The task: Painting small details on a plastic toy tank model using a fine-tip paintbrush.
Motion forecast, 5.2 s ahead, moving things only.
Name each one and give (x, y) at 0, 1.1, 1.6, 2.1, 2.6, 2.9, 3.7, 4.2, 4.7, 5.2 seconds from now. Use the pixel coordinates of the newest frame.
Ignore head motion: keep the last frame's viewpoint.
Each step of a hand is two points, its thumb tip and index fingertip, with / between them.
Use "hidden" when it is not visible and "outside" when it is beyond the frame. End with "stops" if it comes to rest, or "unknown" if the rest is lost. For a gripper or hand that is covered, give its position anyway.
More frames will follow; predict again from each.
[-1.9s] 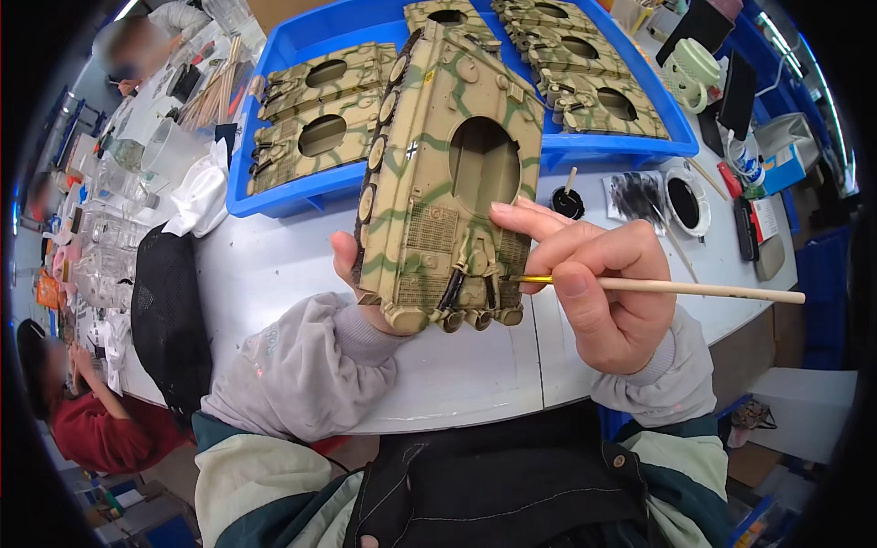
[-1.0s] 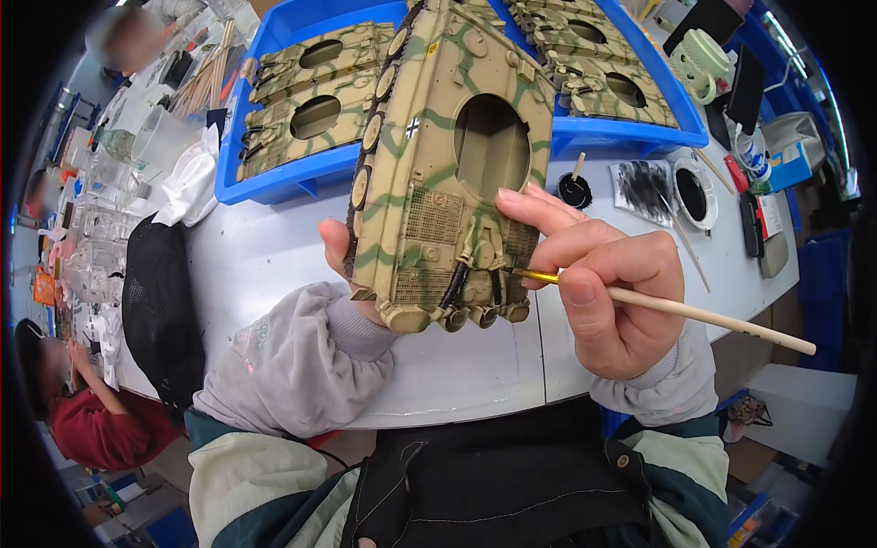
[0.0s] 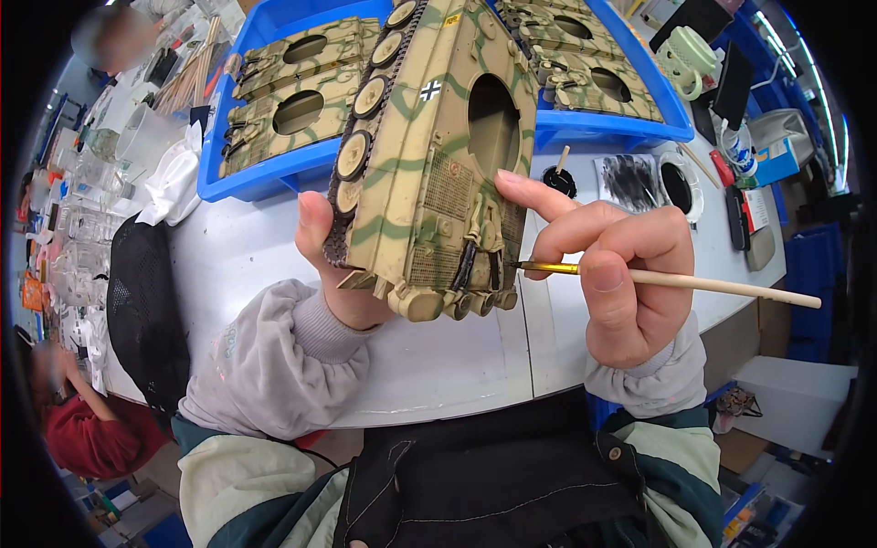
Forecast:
camouflage toy tank hull: (441, 158) (440, 152) (440, 152) (440, 152) (439, 152) (435, 152) (433, 151) (435, 151) (438, 151) (416, 146)
fine-tip wooden paintbrush with gold ferrule: (669, 279) (660, 307) (654, 310) (659, 307) (661, 309) (659, 309) (660, 311) (663, 314) (661, 317) (679, 241)
left hand: (258, 202)/(401, 140) (256, 178)/(387, 121) unknown
right hand: (598, 276)/(596, 256) (575, 287)/(557, 268) (571, 285)/(555, 267) (576, 283)/(556, 271) (574, 283)/(557, 268) (560, 294)/(549, 274) (566, 286)/(552, 270) (560, 294)/(549, 277) (552, 297)/(547, 291) (632, 243)/(617, 240)

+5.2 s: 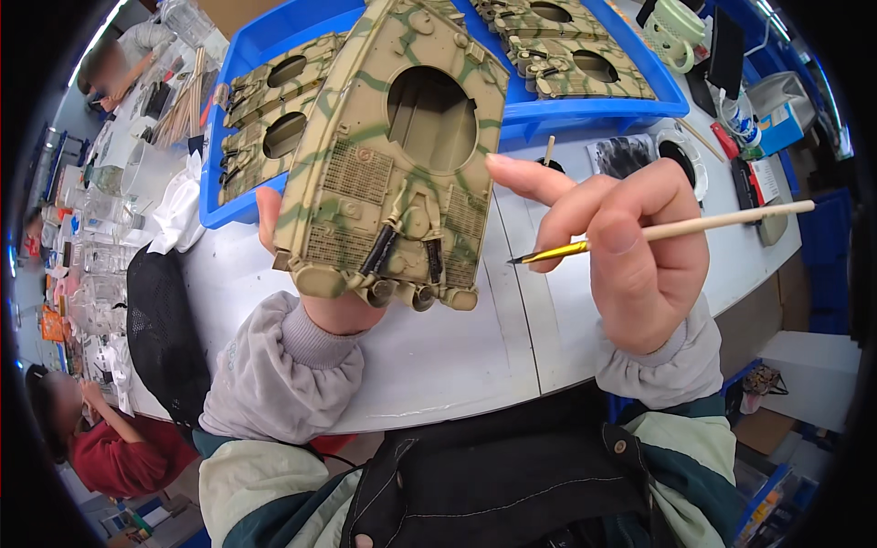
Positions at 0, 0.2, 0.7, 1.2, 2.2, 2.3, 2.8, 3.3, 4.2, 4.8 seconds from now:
camouflage toy tank hull: (397, 156) (399, 155) (387, 163) (387, 163) (411, 148) (412, 148) (414, 149) (408, 150) (398, 148) (391, 147)
fine-tip wooden paintbrush with gold ferrule: (662, 232) (672, 145) (614, 121) (613, 121) (654, 241) (654, 246) (655, 253) (660, 262) (669, 271) (663, 244)
left hand: (252, 207)/(345, 142) (267, 205)/(348, 158) (266, 221)/(327, 178) (266, 219)/(328, 177) (253, 202)/(357, 141) stops
right hand: (606, 239)/(593, 236) (642, 132)/(630, 147) (562, 144)/(578, 161) (564, 144)/(579, 162) (533, 240)/(542, 244) (530, 239)/(543, 239) (532, 244)/(544, 231) (531, 251)/(541, 248) (513, 266)/(537, 273) (567, 241)/(574, 223)

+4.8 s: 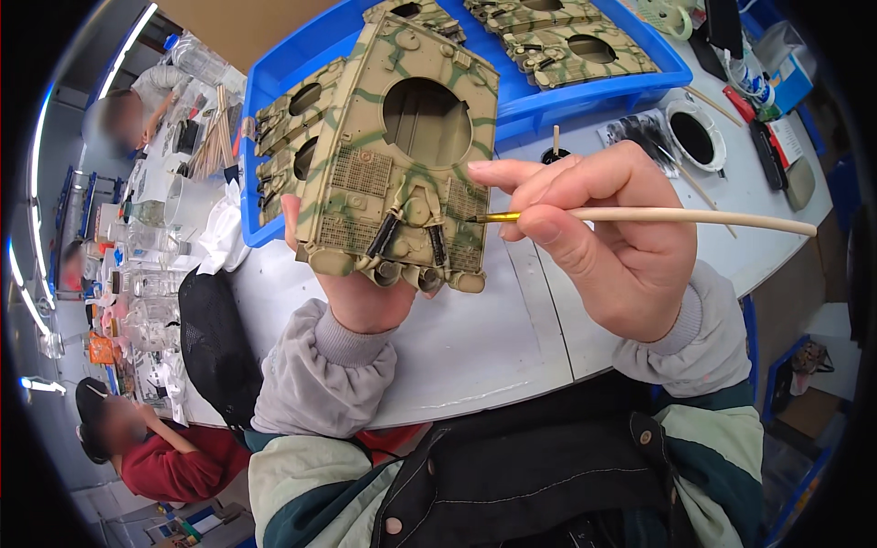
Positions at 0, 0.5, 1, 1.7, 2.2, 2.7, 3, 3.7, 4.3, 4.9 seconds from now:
camouflage toy tank hull: (401, 159) (391, 141) (392, 149) (385, 154) (392, 149) stops
fine-tip wooden paintbrush with gold ferrule: (643, 214) (655, 118) (633, 128) (649, 121) (622, 127) (624, 160) (632, 173) (636, 193) (637, 198) (639, 200)
left hand: (288, 212)/(381, 170) (258, 198)/(384, 145) (251, 230)/(358, 161) (250, 241)/(353, 168) (263, 220)/(385, 161) (261, 223)/(380, 160) stops
right hand: (544, 224)/(551, 206) (599, 119)/(608, 134) (573, 148)/(594, 160) (590, 134)/(600, 148) (526, 154)/(541, 161) (496, 197)/(512, 190) (487, 211)/(504, 196) (482, 219)/(497, 216) (479, 227)/(497, 220) (479, 227)/(498, 222)

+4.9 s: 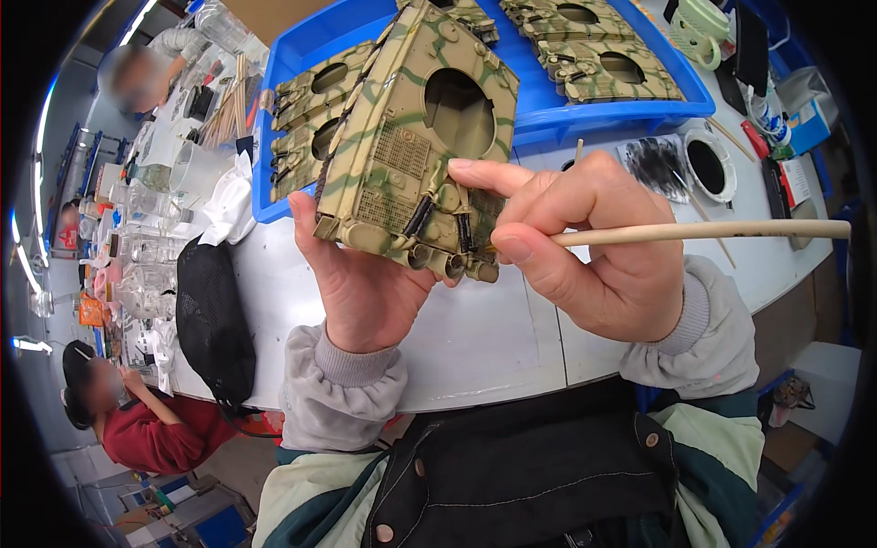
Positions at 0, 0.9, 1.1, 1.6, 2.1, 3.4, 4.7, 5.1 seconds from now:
fine-tip wooden paintbrush with gold ferrule: (663, 232) (661, 218) (656, 196) (658, 219) (658, 223) hidden (656, 222) (656, 227)
right hand: (512, 235)/(530, 232) (518, 232)/(537, 229) (528, 217)/(543, 210) (517, 234)/(532, 226) (511, 236)/(526, 229) unknown

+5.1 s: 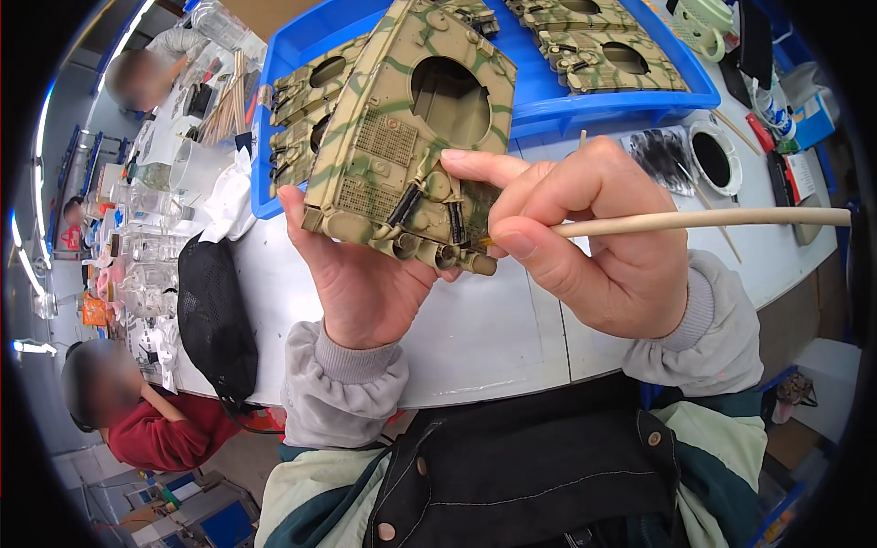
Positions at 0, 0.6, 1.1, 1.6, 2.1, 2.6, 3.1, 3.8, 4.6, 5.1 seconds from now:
camouflage toy tank hull: (414, 133) (414, 133) (415, 134) (414, 134) (416, 133) (406, 138) (367, 189) (425, 189) stops
fine-tip wooden paintbrush with gold ferrule: (662, 221) (663, 216) (662, 213) (662, 214) (665, 208) (666, 117) (699, 115) (723, 234) (717, 246) (720, 250)
left hand: (266, 202)/(394, 138) (267, 203)/(396, 139) (266, 202)/(394, 138) (263, 205)/(395, 140) (263, 203)/(393, 140) (278, 203)/(406, 151) (344, 324)/(419, 171) (300, 319)/(439, 211) (336, 309)/(425, 179) (302, 320)/(413, 188)
right hand: (515, 226)/(530, 218) (513, 225)/(528, 215) (516, 218)/(532, 208) (518, 222)/(530, 210) (522, 211)/(537, 203) (631, 98)/(617, 118) (660, 97)/(651, 109) (642, 246)/(638, 237) (630, 266)/(624, 249) (620, 269)/(619, 252)

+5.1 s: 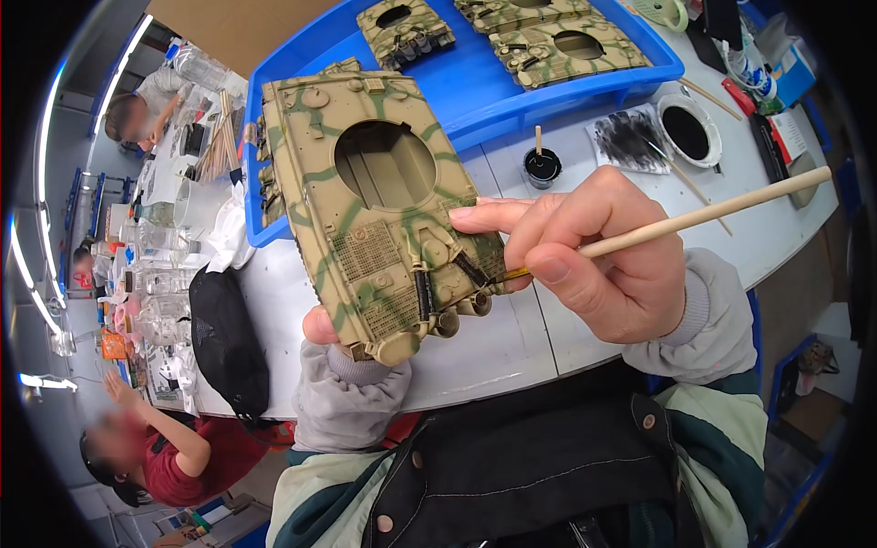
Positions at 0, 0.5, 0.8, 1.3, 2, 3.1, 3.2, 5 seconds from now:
camouflage toy tank hull: (380, 210) (378, 211) (377, 212) (376, 214) hidden (378, 213) (379, 212) (431, 348)
fine-tip wooden paintbrush with gold ferrule: (659, 227) (658, 223) (658, 227) (654, 228) (657, 226) (655, 225) (655, 225) (604, 99)
right hand: (543, 263)/(544, 245) (554, 259)/(553, 241) (552, 261)/(552, 243) (548, 261)/(548, 243) (552, 265)/(552, 247) (543, 268)/(547, 251) (543, 267)/(546, 249) (554, 131)/(577, 144)

